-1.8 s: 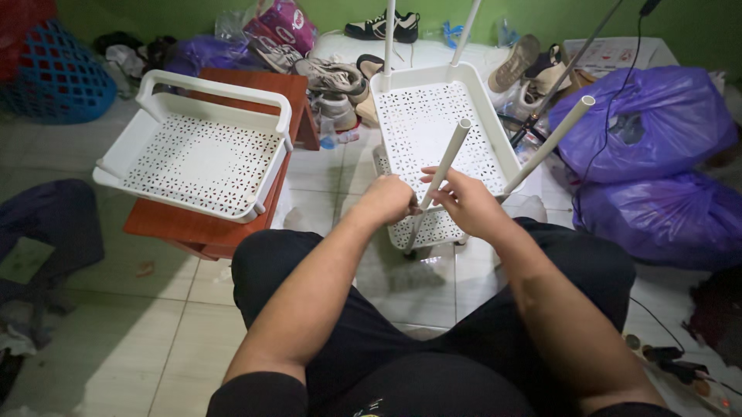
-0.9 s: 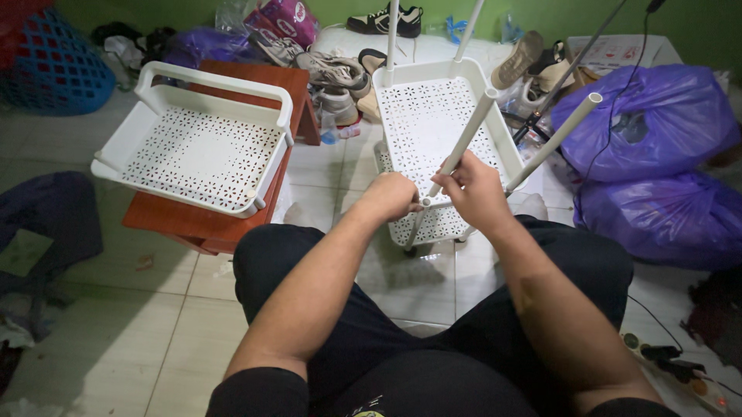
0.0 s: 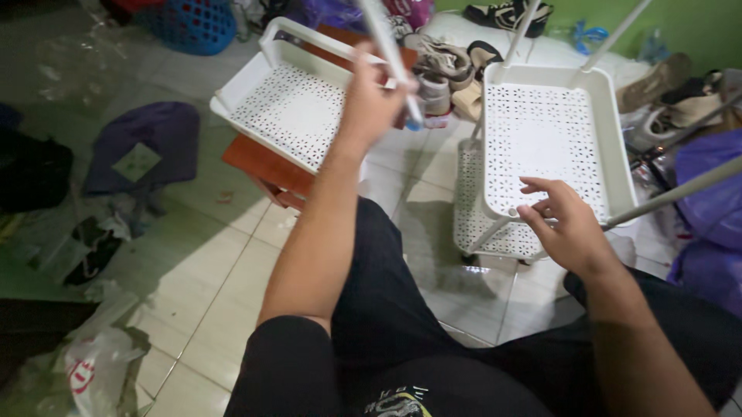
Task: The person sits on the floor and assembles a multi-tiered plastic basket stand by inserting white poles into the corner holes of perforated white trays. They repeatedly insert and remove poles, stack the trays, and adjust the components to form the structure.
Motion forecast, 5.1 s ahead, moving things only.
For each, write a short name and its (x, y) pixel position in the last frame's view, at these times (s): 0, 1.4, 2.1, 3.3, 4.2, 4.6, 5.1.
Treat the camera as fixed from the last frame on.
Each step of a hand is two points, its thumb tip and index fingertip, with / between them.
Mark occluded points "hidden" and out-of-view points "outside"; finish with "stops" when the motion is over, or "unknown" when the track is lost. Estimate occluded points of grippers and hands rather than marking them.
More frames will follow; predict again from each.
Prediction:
white plastic pole: (385, 44) (278, 142) stops
white plastic pole: (678, 192) (678, 192) (669, 183) (671, 176) (332, 52) (293, 111) (294, 141)
left hand: (415, 80)/(385, 34) (413, 115)/(410, 85) (620, 233)/(640, 193) (623, 219)/(631, 196) (341, 80)/(328, 43) (321, 121)/(314, 122) (329, 148)/(315, 150)
right hand: (522, 211)/(524, 181) (697, 190)/(723, 180) (683, 188)/(681, 173) (669, 185)/(679, 167) (562, 208)/(564, 186) (545, 224)/(542, 205) (521, 243)/(513, 225)

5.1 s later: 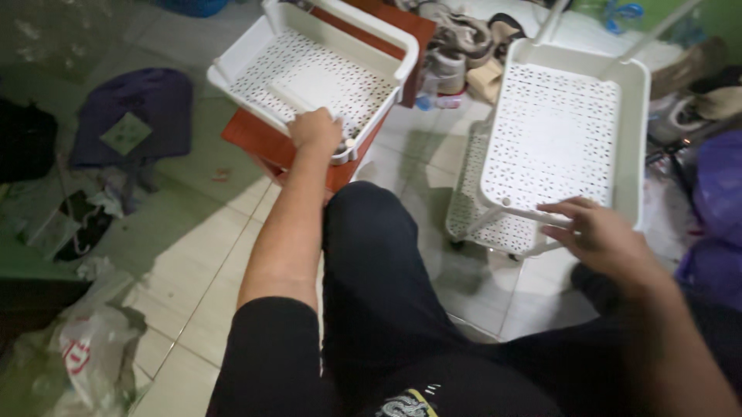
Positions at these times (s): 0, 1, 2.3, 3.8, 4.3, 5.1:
white plastic pole: (551, 23) (502, 32) (484, 106) (404, 48) (299, 76) (301, 107)
white plastic pole: (655, 32) (609, 19) (531, 53) stops
white two-tier wheeled basket stand: (559, 139) (576, 172) (568, 191) stops
left hand: (342, 121)/(326, 122) (495, 181)/(512, 180) (453, 168)/(461, 148) (418, 65)/(418, 27) (336, 95)/(324, 85) (329, 118)/(314, 113)
right hand: (546, 232)/(539, 212) (632, 261)/(619, 261) (479, 133)/(485, 95) (478, 194)/(479, 177) (471, 230)/(470, 212) (477, 230)/(474, 216)

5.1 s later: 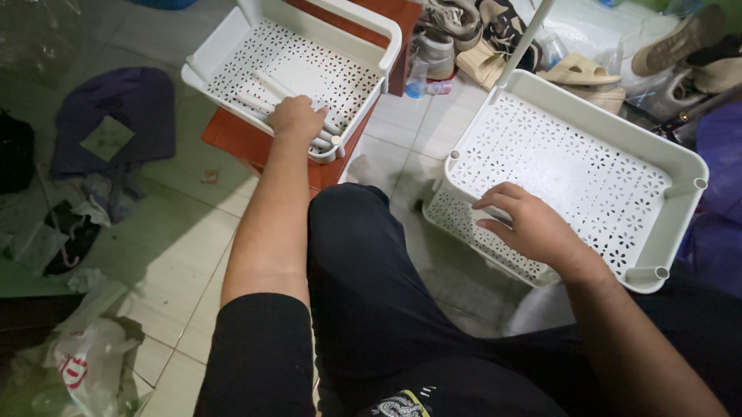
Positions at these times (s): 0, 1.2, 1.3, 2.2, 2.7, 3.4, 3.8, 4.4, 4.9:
white plastic pole: (527, 37) (527, 37) (527, 37) (533, 38) (498, 3) (294, 68) (303, 83) (334, 98) (334, 98)
white two-tier wheeled basket stand: (570, 180) (570, 180) (570, 180) (570, 180) (570, 180) (570, 180) (579, 200) (614, 179) (615, 145)
left hand: (326, 111)/(310, 107) (484, 140)/(486, 118) (484, 141)/(485, 120) (479, 142)/(479, 118) (479, 58)/(474, 20) (320, 86)/(312, 75) (333, 85)/(315, 83) (430, 127)/(431, 100) (489, 176)/(502, 158)
right hand: (480, 226)/(477, 211) (524, 160)/(542, 109) (529, 110)/(566, 49) (518, 41)/(543, 32) (538, 36)/(561, 4) (529, 244)/(531, 227) (528, 290)/(514, 251) (581, 248)/(548, 244) (635, 200)/(621, 202)

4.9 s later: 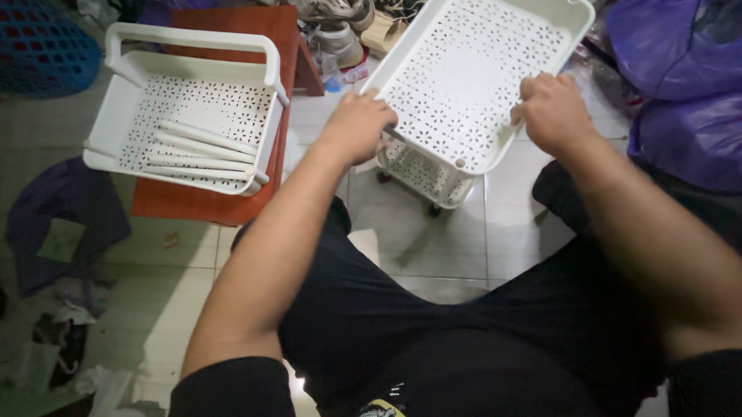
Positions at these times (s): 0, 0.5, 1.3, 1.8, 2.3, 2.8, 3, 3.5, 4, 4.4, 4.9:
white two-tier wheeled basket stand: (470, 79) (468, 74) (438, 80) (438, 80) (438, 80) (447, 81) (442, 82) (430, 86) stops
left hand: (388, 149)/(392, 128) (469, 158)/(466, 151) (477, 145)/(480, 145) (475, 142)/(485, 134) (475, 142)/(485, 130) (407, 158)/(410, 132) (404, 166)/(406, 143) (392, 164)/(397, 156) (392, 163)/(397, 152) (394, 158)/(396, 148) (408, 157)/(405, 137)
right hand: (525, 115)/(515, 121) (502, 159)/(513, 133) (484, 157)/(480, 150) (481, 156)/(480, 148) (475, 159)/(481, 145) (442, 203)/(445, 183) (410, 183)/(413, 161) (402, 173)/(396, 166) (400, 170)/(396, 165) (399, 171)/(394, 160) (417, 193)/(415, 171)

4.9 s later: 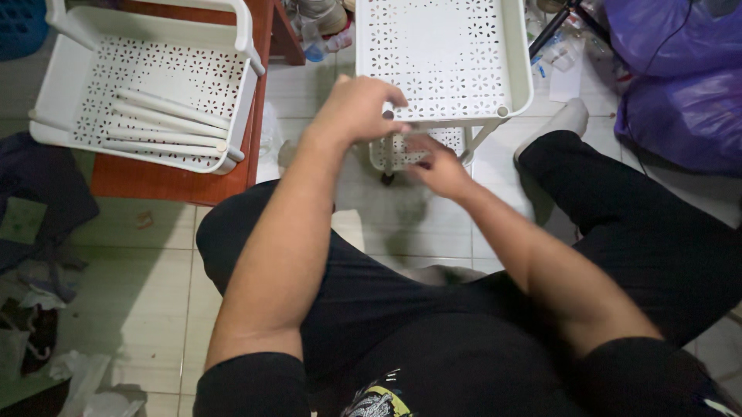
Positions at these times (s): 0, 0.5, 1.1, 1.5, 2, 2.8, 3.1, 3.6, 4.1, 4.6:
white two-tier wheeled basket stand: (441, 49) (441, 49) (417, 66) (407, 72) (391, 72) (397, 71) (390, 78) (391, 78) (392, 87) (441, 95)
left hand: (404, 132)/(400, 108) (327, 85)/(317, 75) (378, 194)/(380, 191) (361, 178)/(360, 176) (363, 185)/(374, 196) (372, 187)/(375, 192) (346, 177)/(349, 178) (393, 182)/(392, 181) (374, 175)/(370, 171) (394, 181)/(380, 161)
right hand: (410, 170)/(409, 144) (469, 179)/(469, 177) (459, 167)/(457, 156) (434, 185)/(428, 168) (414, 181)/(408, 164) (435, 188)/(417, 158) (421, 189)/(417, 181) (476, 159)/(467, 144) (455, 169)/(446, 157) (446, 187)/(433, 167)

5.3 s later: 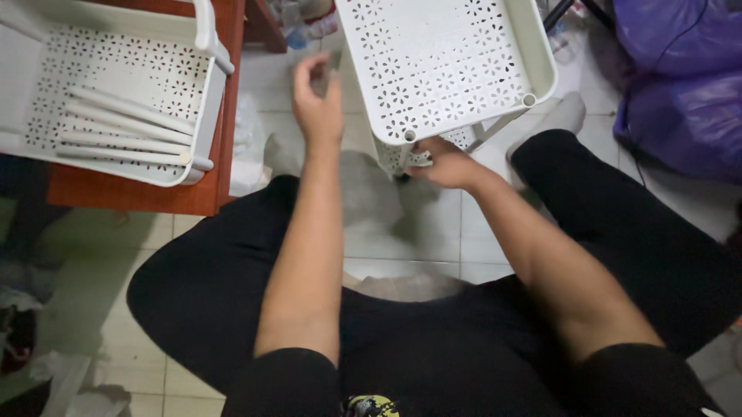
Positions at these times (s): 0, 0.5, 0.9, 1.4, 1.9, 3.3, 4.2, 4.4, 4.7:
white two-tier wheeled basket stand: (438, 58) (458, 51) (460, 48) (460, 48) (460, 48) (455, 43) (451, 37) stops
left hand: (335, 78)/(325, 57) (418, 153)/(422, 127) (423, 155)/(424, 130) (423, 153)/(423, 132) (425, 152)/(425, 130) (511, 145)/(514, 116) (513, 123)/(512, 122) (516, 124)/(513, 120) (509, 121)/(513, 119)
right hand: (410, 173)/(411, 149) (417, 156)/(412, 145) (420, 154)/(413, 149) (418, 156)/(411, 149) (421, 155)/(410, 148) (511, 130)/(525, 117) (512, 126)/(510, 117) (517, 129)/(513, 114) (509, 124)/(515, 111)

